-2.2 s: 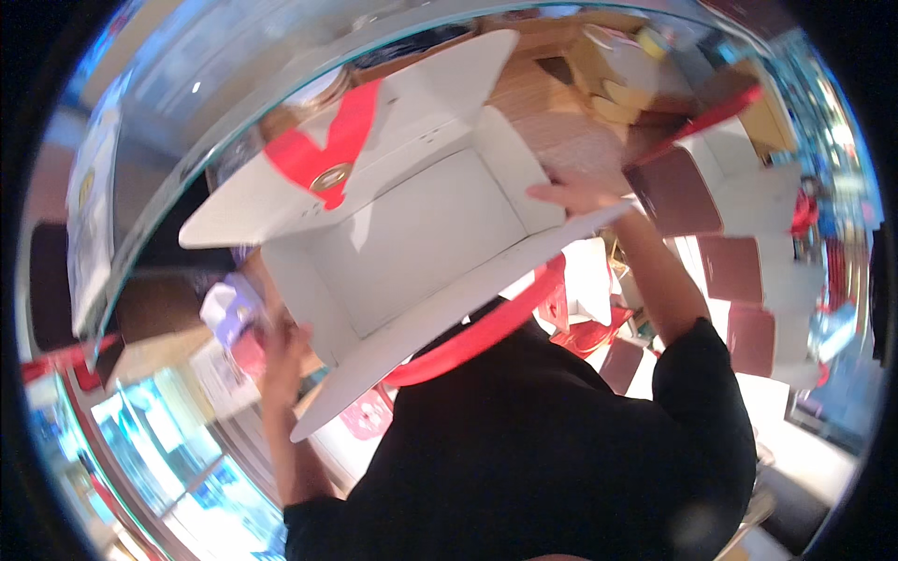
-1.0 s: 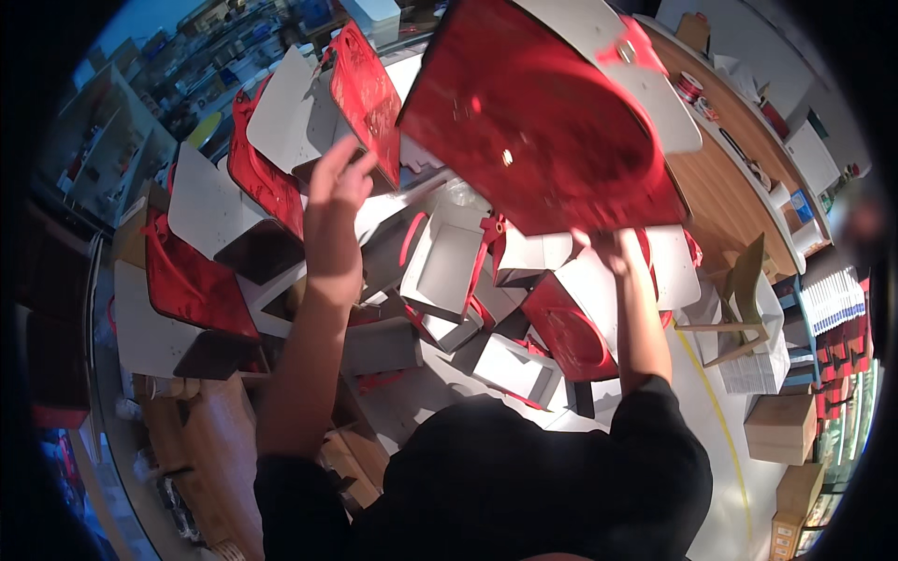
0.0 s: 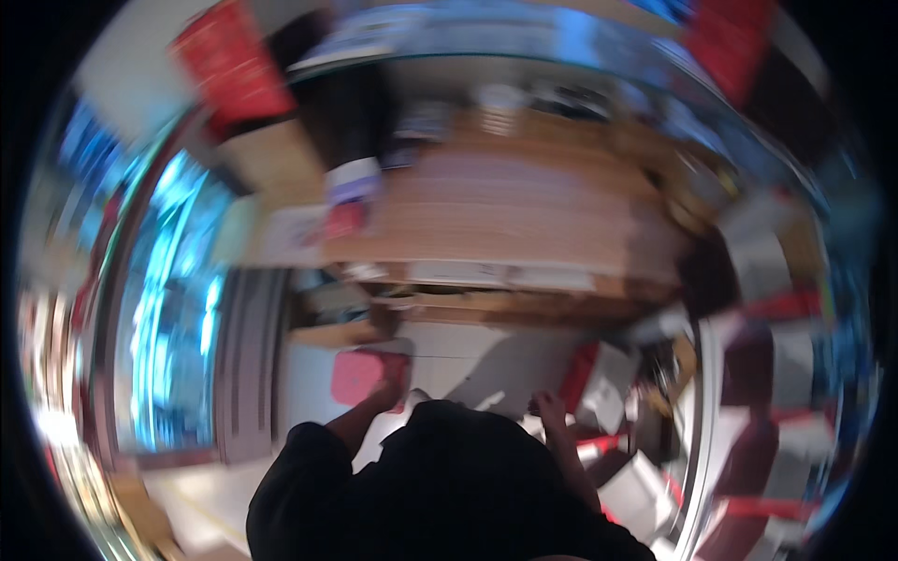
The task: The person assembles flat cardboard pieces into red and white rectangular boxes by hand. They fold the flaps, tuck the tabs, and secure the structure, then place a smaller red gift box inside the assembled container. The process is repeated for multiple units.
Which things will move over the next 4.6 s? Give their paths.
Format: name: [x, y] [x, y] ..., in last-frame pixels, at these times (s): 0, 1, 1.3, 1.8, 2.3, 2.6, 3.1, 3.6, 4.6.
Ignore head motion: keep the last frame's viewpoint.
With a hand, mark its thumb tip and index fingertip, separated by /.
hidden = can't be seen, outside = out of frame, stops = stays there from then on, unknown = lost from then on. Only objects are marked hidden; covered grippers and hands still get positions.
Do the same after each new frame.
left hand: [400, 387]/[399, 389] [361, 446]/[368, 456] [376, 470]/[385, 474] [358, 490]/[361, 487] [412, 470]/[414, 469] [408, 470]/[413, 471] [366, 495]/[370, 493] [344, 512]/[349, 511] [123, 485]/[123, 478]
right hand: [540, 395]/[540, 397] [385, 324]/[386, 325] [353, 333]/[353, 332] [399, 356]/[402, 357] [412, 312]/[417, 314] [388, 315]/[392, 317] [373, 349]/[376, 349] [374, 357]/[377, 359] [122, 359]/[122, 359]

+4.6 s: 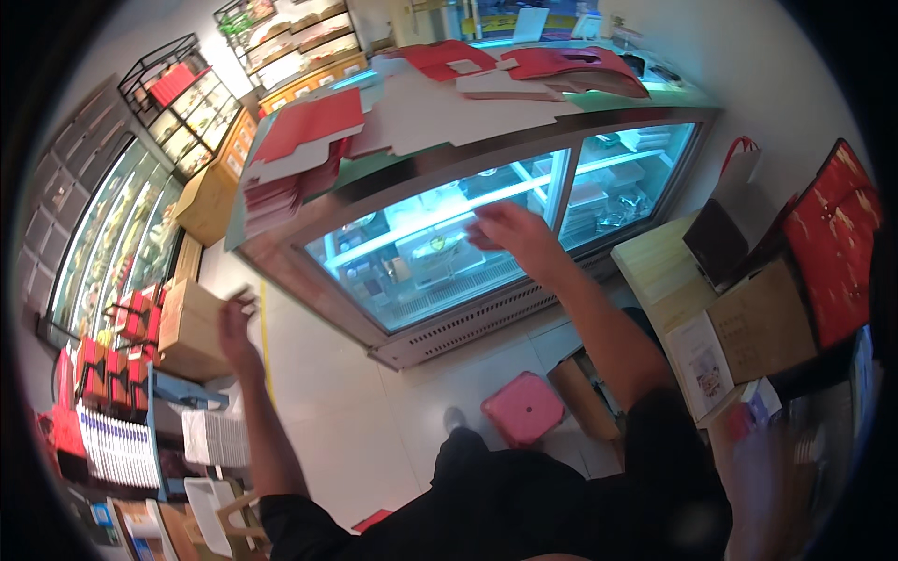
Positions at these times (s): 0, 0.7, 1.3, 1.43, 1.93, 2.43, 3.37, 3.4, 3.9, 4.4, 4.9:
stack of flat red and white cartons: [302, 140] [308, 137] [305, 139] [306, 134] [307, 136] [306, 139] [287, 149] [285, 147] [345, 173] [661, 480] [701, 542]
left hand: [237, 303]/[247, 288] [251, 146]/[270, 157] [263, 130]/[282, 145] [263, 129]/[282, 144] [269, 135]/[279, 152] [267, 131]/[287, 145] [241, 163]/[265, 164] [239, 165]/[262, 165] [268, 229]/[298, 194] [643, 453]/[642, 444] [713, 517]/[708, 511]
right hand: [487, 223]/[476, 213] [339, 124]/[361, 111] [333, 131]/[349, 115] [333, 132]/[347, 116] [335, 132]/[350, 115] [330, 134]/[349, 115] [315, 120]/[328, 120] [311, 119]/[321, 123] [403, 189]/[428, 148] [661, 524]/[693, 505] outside

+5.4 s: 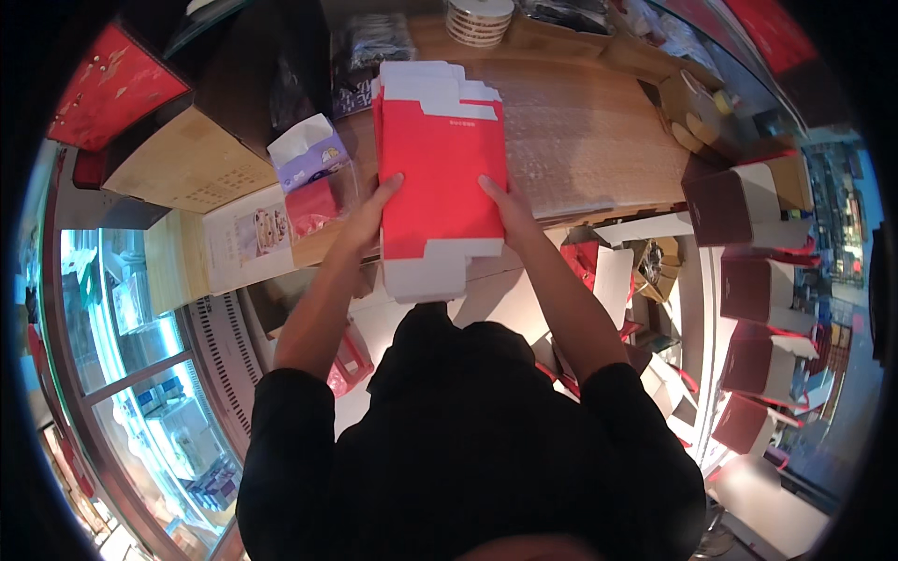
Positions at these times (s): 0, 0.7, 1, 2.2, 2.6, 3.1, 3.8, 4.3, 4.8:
stack of flat red and white cartons: [441, 180] [427, 159] [446, 139] stops
small red folding carton: hidden hidden [526, 126] [681, 136] [671, 135] [639, 133] [654, 134] [647, 145] [645, 142]
left hand: [398, 176]/[402, 174] [391, 157]/[368, 141] [478, 132]/[454, 107] [693, 137]/[695, 131] [684, 144]/[694, 136] [619, 137]/[578, 96] [649, 154]/[608, 101] [642, 154]/[615, 131] [644, 144]/[604, 116]
right hand: [481, 180]/[484, 166] [457, 157]/[457, 141] [568, 124]/[550, 117] [676, 153]/[666, 121] [666, 151]/[673, 107] [677, 124]/[672, 114] [683, 138]/[667, 103] [677, 148]/[662, 104] [671, 128]/[655, 108]

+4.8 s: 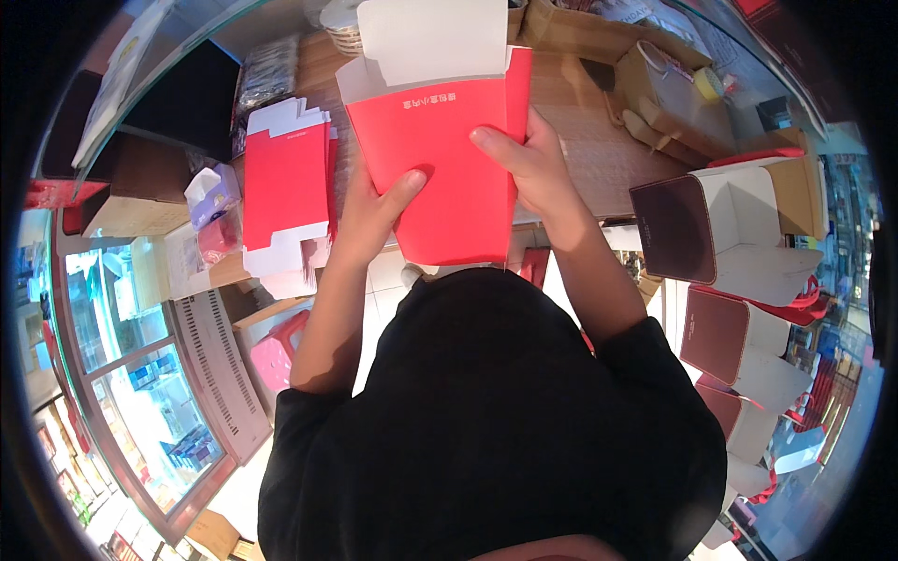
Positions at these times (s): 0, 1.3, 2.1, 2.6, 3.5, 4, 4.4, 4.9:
small red folding carton: [442, 161] [441, 149] [425, 169] [445, 180] [457, 200] [448, 188] [448, 185] [412, 142]
left hand: [422, 168]/[397, 135] [369, 161]/[368, 127] [399, 213]/[300, 135] [431, 210]/[343, 108] [424, 198]/[381, 125] [417, 197]/[388, 135] [436, 194]/[415, 116] [461, 202]/[418, 78]
right hand: [475, 131]/[474, 103] [472, 196]/[475, 132] [485, 206]/[527, 61] [491, 221]/[571, 72] [502, 187]/[532, 102] [490, 214]/[483, 146] [476, 193]/[452, 133] [468, 112]/[475, 59]

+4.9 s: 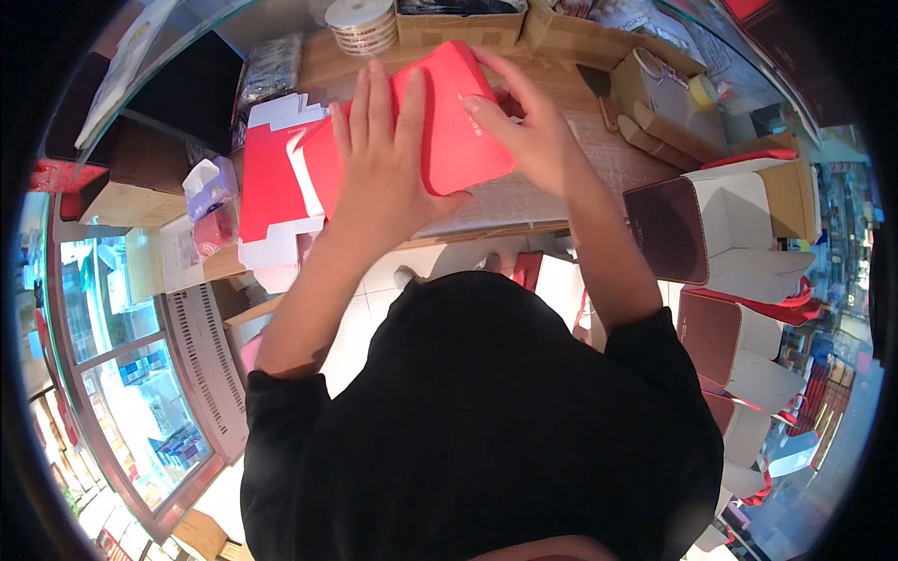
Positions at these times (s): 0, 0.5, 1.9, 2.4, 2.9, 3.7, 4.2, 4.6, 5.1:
small red folding carton: [414, 133] [421, 135] [411, 132] [415, 132] [411, 133] [418, 137] [437, 195] [455, 157] [461, 148]
left hand: [459, 195]/[423, 72] [448, 195]/[407, 75] [453, 174]/[407, 70] [462, 176]/[413, 74] [461, 173]/[413, 66] [458, 176]/[419, 79] [462, 183]/[439, 60] [442, 113]/[407, 56] [423, 126]/[412, 72]
right hand: [469, 106]/[478, 57] [487, 109]/[488, 55] [449, 121]/[460, 57] [454, 117]/[460, 58] [455, 116]/[458, 64] [420, 160]/[447, 80] [490, 163]/[466, 93] [506, 118]/[507, 59] [497, 119]/[496, 77]

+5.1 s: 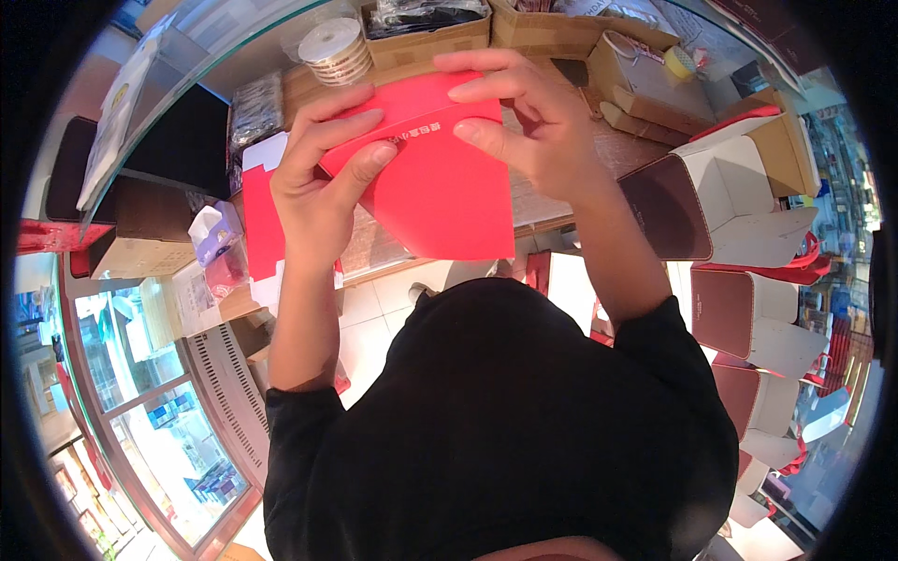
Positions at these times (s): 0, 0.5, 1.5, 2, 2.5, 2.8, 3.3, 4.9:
small red folding carton: [435, 168] [388, 104] [427, 180] [439, 191] [436, 211] [436, 212] [444, 222] [456, 155]
left hand: [397, 153]/[377, 104] [325, 168]/[328, 143] [377, 170]/[338, 135] [405, 192]/[344, 121] [391, 195]/[382, 158] [393, 199]/[377, 149] [398, 206]/[384, 158] [424, 156]/[427, 127]
right hand: [465, 134]/[455, 94] [527, 150]/[533, 99] [457, 170]/[462, 117] [474, 175]/[486, 80] [473, 184]/[470, 136] [469, 193]/[466, 130] [477, 201]/[469, 140] [440, 205]/[474, 107]

